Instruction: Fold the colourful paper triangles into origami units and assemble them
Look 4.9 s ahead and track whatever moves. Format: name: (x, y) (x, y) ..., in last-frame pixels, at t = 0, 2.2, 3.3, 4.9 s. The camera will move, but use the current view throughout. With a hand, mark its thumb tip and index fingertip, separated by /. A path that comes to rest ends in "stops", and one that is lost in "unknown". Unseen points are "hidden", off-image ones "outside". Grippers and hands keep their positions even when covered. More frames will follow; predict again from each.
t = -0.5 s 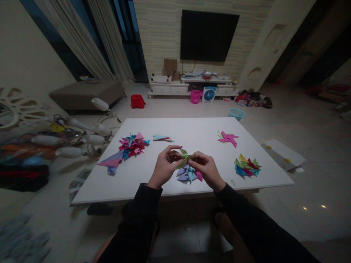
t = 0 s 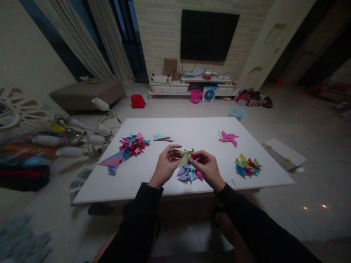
light green origami figure: (185, 159) (210, 171) stops
lavender folded paper triangle: (114, 158) (114, 158) hidden (157, 150)
left hand: (188, 159)/(182, 148) (151, 159)/(139, 154) unknown
right hand: (189, 160)/(191, 158) (184, 187)/(170, 165) (185, 184)/(171, 161) (184, 154)/(181, 154)

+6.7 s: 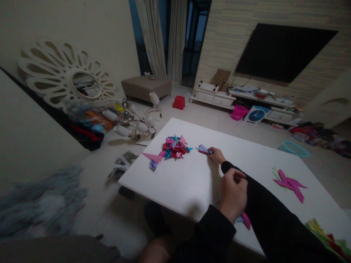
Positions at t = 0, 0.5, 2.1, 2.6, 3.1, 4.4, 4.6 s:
lavender folded paper triangle: (203, 149) (202, 148) (221, 159) stops
pink folded paper triangle: (153, 157) (153, 157) hidden (150, 159) (150, 159) (221, 180) (245, 187)
left hand: (244, 181)/(246, 177) (244, 180)/(245, 176) (235, 173)/(241, 167) (239, 173)/(246, 172) (239, 174)/(246, 172) (237, 173)/(231, 166) (249, 178)/(245, 176)

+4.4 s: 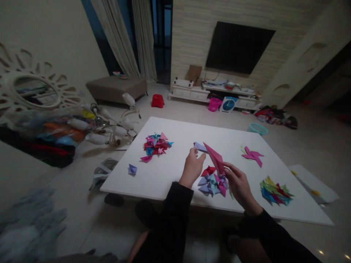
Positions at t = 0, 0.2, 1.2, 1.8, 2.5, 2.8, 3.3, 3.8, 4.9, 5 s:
pink folded paper triangle: (196, 162) (219, 162) (235, 171) (235, 173) (240, 181) (238, 183) (242, 185) (243, 184) (241, 179) (241, 179)
left hand: (204, 153)/(200, 149) (213, 154)/(211, 154) (220, 174)/(224, 175) (225, 177)/(226, 175) (232, 179)/(232, 177) (233, 179)/(232, 176) (236, 175)/(235, 175) (231, 172)/(231, 171) (230, 174)/(225, 170) (229, 171)/(224, 168)

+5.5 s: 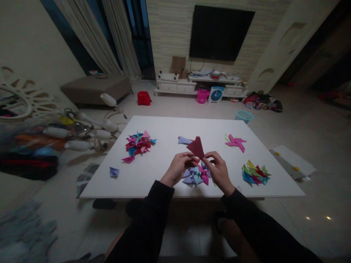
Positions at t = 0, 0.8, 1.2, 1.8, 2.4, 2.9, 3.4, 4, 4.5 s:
pink folded paper triangle: (196, 148) (189, 146) (195, 137) (189, 138) (185, 139) stops
pink folded paper triangle: (146, 134) (146, 134) (146, 134) (146, 134) (146, 134) (146, 135) (154, 132) (195, 161) (191, 162)
left hand: (196, 158)/(196, 156) (190, 151)/(190, 154) (182, 149)/(182, 152) (181, 152)/(182, 154) (179, 153)/(180, 149) (173, 148)/(173, 138) (160, 145)/(161, 139) (193, 170)/(195, 162) (197, 162)/(195, 163)
right hand: (203, 158)/(203, 160) (201, 160)/(204, 160) (203, 144)/(205, 144) unknown

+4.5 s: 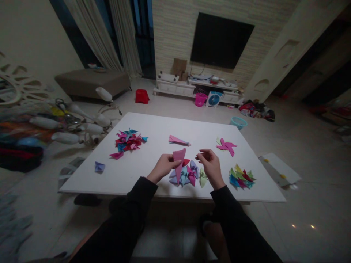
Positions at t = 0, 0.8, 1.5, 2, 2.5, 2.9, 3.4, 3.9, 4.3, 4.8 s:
pink folded paper triangle: (179, 161) (173, 154) (184, 162) (181, 172) (181, 175) stops
left hand: (183, 162)/(182, 163) (170, 151)/(167, 149) (185, 168)/(184, 168) (188, 167)/(186, 161) (188, 165)/(187, 161) (189, 166)/(187, 161) (188, 165)/(186, 161) (188, 166)/(186, 161) stops
right hand: (197, 154)/(199, 152) (183, 166)/(185, 162) (183, 162)/(185, 163) (185, 160)/(186, 160) stops

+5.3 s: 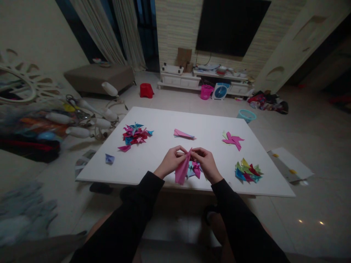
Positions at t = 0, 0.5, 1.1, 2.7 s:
pink folded paper triangle: (183, 169) (188, 158) (186, 151) (181, 133)
left hand: (191, 156)/(188, 155) (192, 159)/(190, 160) (183, 152)/(183, 151) (186, 140)/(188, 135)
right hand: (190, 153)/(190, 152) (196, 147)/(198, 151) (215, 144)/(214, 149) (195, 157)/(193, 159)

